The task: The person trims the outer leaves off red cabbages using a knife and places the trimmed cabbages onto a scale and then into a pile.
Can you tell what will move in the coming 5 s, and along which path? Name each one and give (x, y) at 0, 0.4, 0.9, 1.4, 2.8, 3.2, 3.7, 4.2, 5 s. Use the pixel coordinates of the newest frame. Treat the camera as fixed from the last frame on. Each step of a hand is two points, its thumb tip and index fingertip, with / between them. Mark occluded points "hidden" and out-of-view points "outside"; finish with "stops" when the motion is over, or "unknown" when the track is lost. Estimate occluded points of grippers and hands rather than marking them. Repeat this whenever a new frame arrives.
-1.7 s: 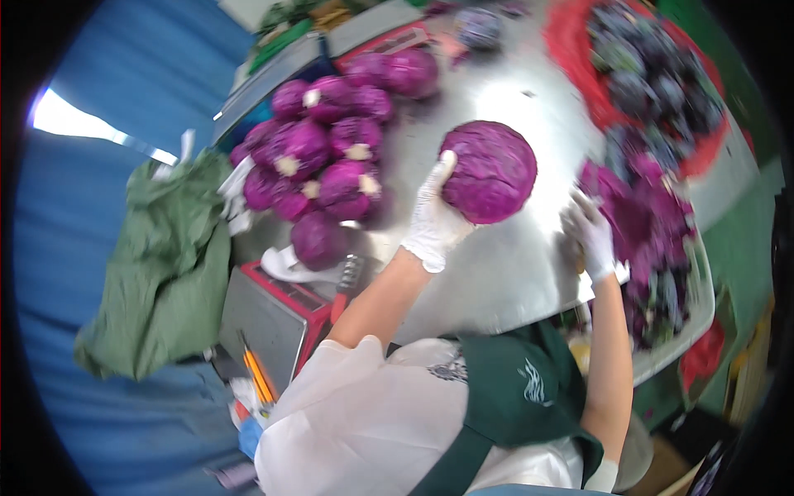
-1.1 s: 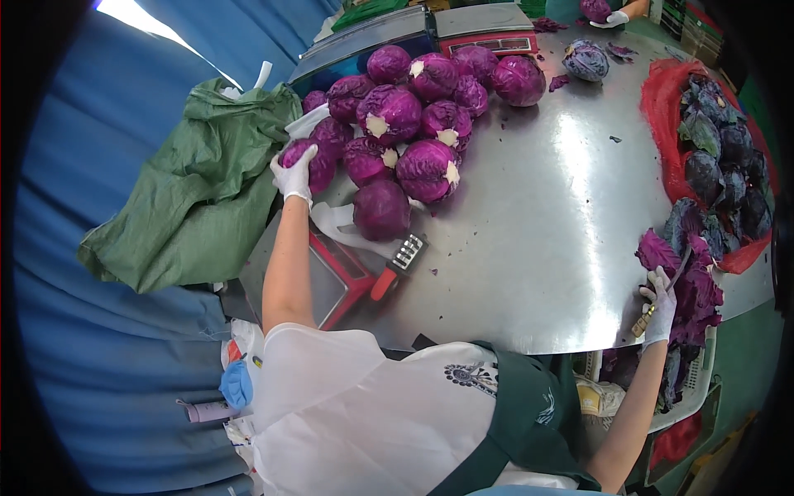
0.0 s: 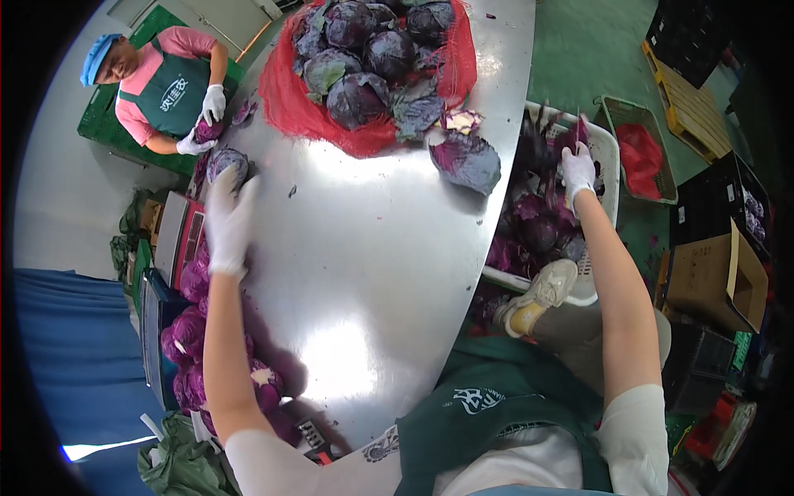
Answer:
red cabbage: (359, 100) (358, 102) (334, 126) (414, 223) (446, 247) (420, 261) (432, 235) (432, 239) (445, 236)
knife: (579, 143) (443, 176) (447, 146) (436, 198) (466, 226) (449, 225) (463, 203) (482, 236) (459, 232)
large blue-purple cabbage leaf: (466, 161) (455, 185) (508, 119) (512, 130) stops
left hand: (257, 182)/(239, 165) (363, 88)/(322, 93) (301, 138)/(316, 122) (409, 230)/(400, 186) (449, 269)/(422, 207) (399, 268)/(377, 237) (439, 258)/(397, 213) (437, 252)/(400, 204) (451, 245)/(419, 195)
right hand: (563, 147)/(570, 141) (440, 181)/(429, 175) (441, 157)/(430, 126) (449, 198)/(447, 184) (475, 267)/(475, 250) (455, 260)/(450, 232) (473, 233)/(469, 205) (485, 260)/(486, 232) (483, 261)/(481, 245)

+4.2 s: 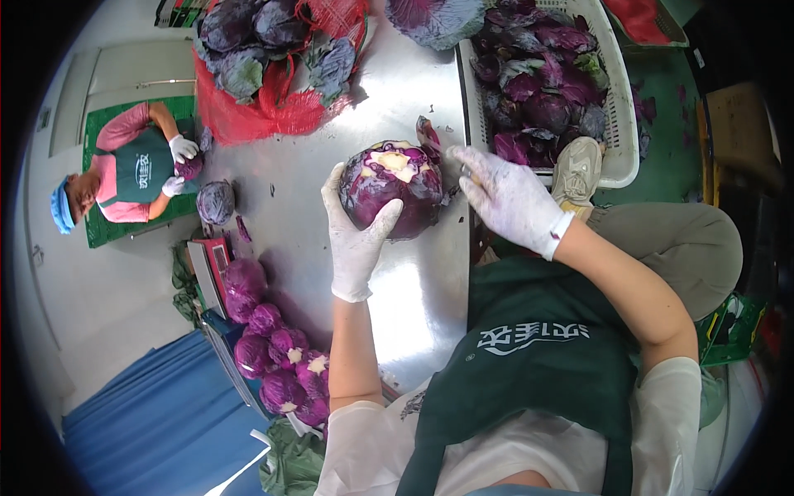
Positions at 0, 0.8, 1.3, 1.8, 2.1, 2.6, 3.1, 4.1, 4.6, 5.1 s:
red cabbage: (391, 190) (405, 179) (395, 198) (391, 221) (390, 177) (401, 190) (394, 199) (395, 191) (397, 189) (395, 164)
knife: (454, 159) (428, 162) (441, 155) (441, 151) (463, 60) (426, 150) (412, 166) (403, 149) (425, 41) (418, 122)
cabbage stem end: (428, 134) (428, 134) (428, 134) (406, 131) (435, 31) hidden hidden hidden hidden hidden
bunch of purple cabbage leaves: hidden hidden hidden hidden hidden hidden hidden hidden (405, 152) (429, 232)
left hand: (400, 202)/(346, 165) (417, 185)/(359, 147) (411, 224)/(343, 181) (362, 232)/(341, 222) (362, 196)/(338, 186) (394, 198)/(354, 191) (399, 207)/(358, 198) (392, 201)/(358, 180) (386, 199)/(355, 159) (398, 163)/(360, 137)
right hand: (467, 185)/(457, 152) (470, 185)/(463, 165) (472, 180)/(463, 155) (446, 155)/(458, 149) (465, 72)/(472, 66) (453, 188)/(448, 160) (442, 189)/(431, 151) (417, 160)/(401, 128) (433, 63)/(425, 61) (430, 133)/(422, 110)

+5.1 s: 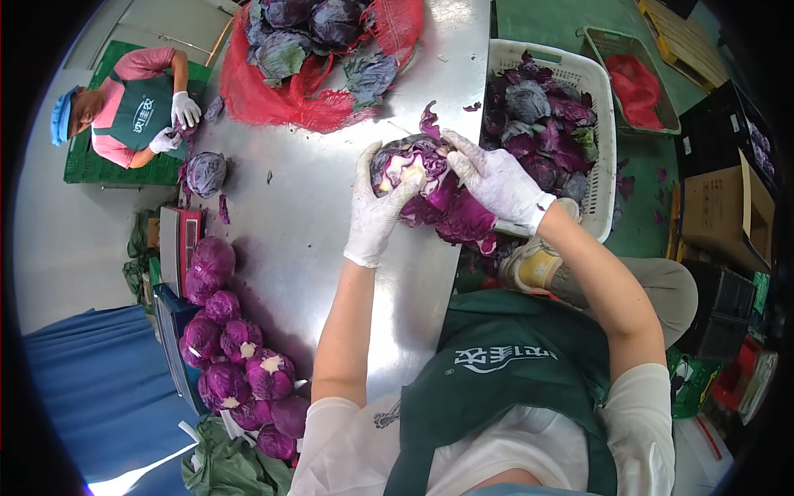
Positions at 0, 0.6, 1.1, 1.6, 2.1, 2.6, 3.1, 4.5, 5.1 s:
red cabbage: (412, 177) (413, 176) (419, 180) (400, 183) (403, 176) (415, 173) (414, 155) (412, 154) (425, 146)
knife: (443, 146) (424, 138) (465, 108) (417, 152) (430, 127) (462, 96) (443, 126) (468, 100) (455, 101)
left hand: (419, 175)/(386, 145) (427, 173)/(390, 146) (432, 184)/(388, 157) (401, 178)/(369, 159) (405, 164)/(376, 152) (413, 166)/(378, 143) (444, 173)/(377, 131) (443, 168)/(376, 130) (445, 168)/(382, 124)
right hand: (452, 158)/(447, 138) (449, 151)/(439, 129) (464, 122)/(460, 112) (422, 184)/(424, 141) (427, 182)/(439, 150) (464, 117)/(478, 112) (446, 149)/(457, 141) (474, 104)/(470, 113) (459, 129)/(465, 116)

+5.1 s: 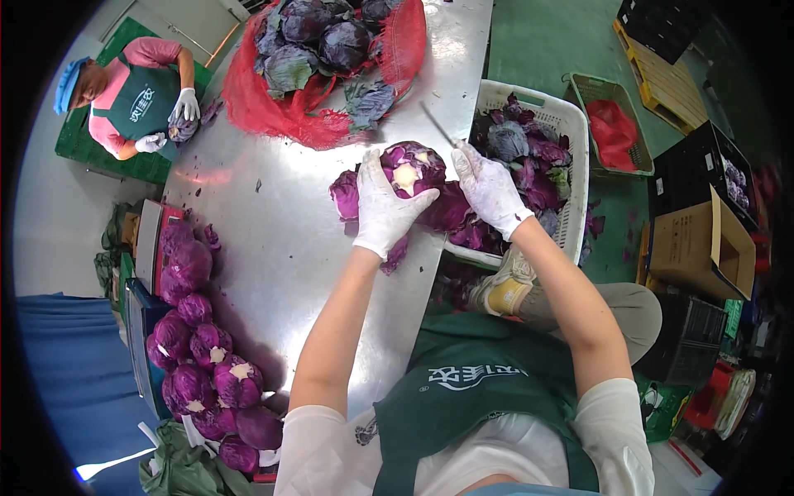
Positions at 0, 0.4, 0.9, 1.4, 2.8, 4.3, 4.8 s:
red cabbage: (412, 172) (410, 170) (418, 183) (416, 181) (384, 211) (364, 271) (291, 275)
knife: (444, 134) (407, 156) (462, 121) (418, 144) (411, 161) (365, 188) (439, 134)
bunch of purple cabbage leaves: (447, 207) (447, 207) (447, 207) (447, 207) (447, 207) (405, 186) (448, 138)
left hand: (428, 195)/(375, 148) (433, 191)/(381, 146) (439, 209)/(393, 153) (438, 206)/(390, 149) (391, 214)/(348, 193) (384, 304)/(327, 267) (280, 291)/(300, 260)
right hand: (446, 159)/(451, 148) (432, 172)/(435, 144) (468, 135)/(469, 131) (424, 175)/(421, 140) (419, 184)/(417, 169) (373, 233)/(369, 224) (435, 139)/(435, 126)

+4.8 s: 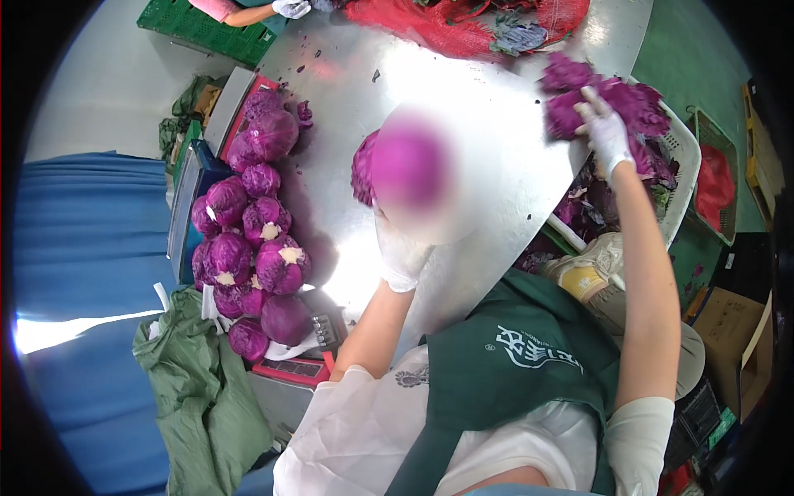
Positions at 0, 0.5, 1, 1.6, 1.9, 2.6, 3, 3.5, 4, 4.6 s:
red cabbage: (403, 167) (363, 166) (216, 264) (201, 301) (179, 322) (227, 301) (219, 310) (219, 310) (219, 310) hidden
knife: (583, 99) (584, 130) (597, 154) (580, 160) (593, 155) (622, 146) (576, 102) (586, 23) (606, 7) (599, 60)
red mesh bag of cabbages: (465, 22) (465, 22) (465, 22) (465, 22) (465, 22) (465, 22) (465, 22) (465, 22) outside outside
left hand: (381, 180)/(417, 156) (351, 181)/(358, 155) (260, 253)/(195, 274) (205, 322)/(203, 285) (173, 325)/(175, 325) (225, 293)/(205, 307) (233, 186)/(206, 175) (515, 63)/(492, 14) (534, 39)/(534, 36) outside
right hand: (580, 102)/(581, 90) (583, 133)/(579, 116) (607, 159)/(604, 150) (594, 157)/(591, 146) (617, 156)/(612, 147) (606, 158)/(603, 144) (569, 130)/(564, 115) (576, 26)/(577, 9) (596, 12)/(604, 15) (580, 59)/(576, 57)

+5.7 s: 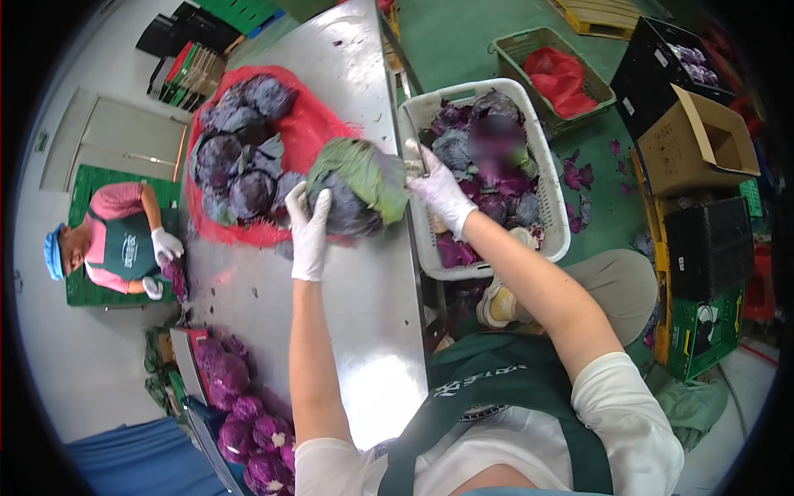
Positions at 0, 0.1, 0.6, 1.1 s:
red cabbage with green outer leaves: (352, 188) (353, 197) (353, 245) (341, 246)
knife: (419, 149) (401, 148) (396, 217) (424, 140)
left hand: (326, 192)/(308, 182) (341, 204)/(311, 189) (328, 245)/(308, 223) (330, 240)/(295, 237)
right hand: (403, 179)/(400, 147) (409, 190)/(392, 156) (394, 235)/(389, 221) (432, 147)/(446, 137)

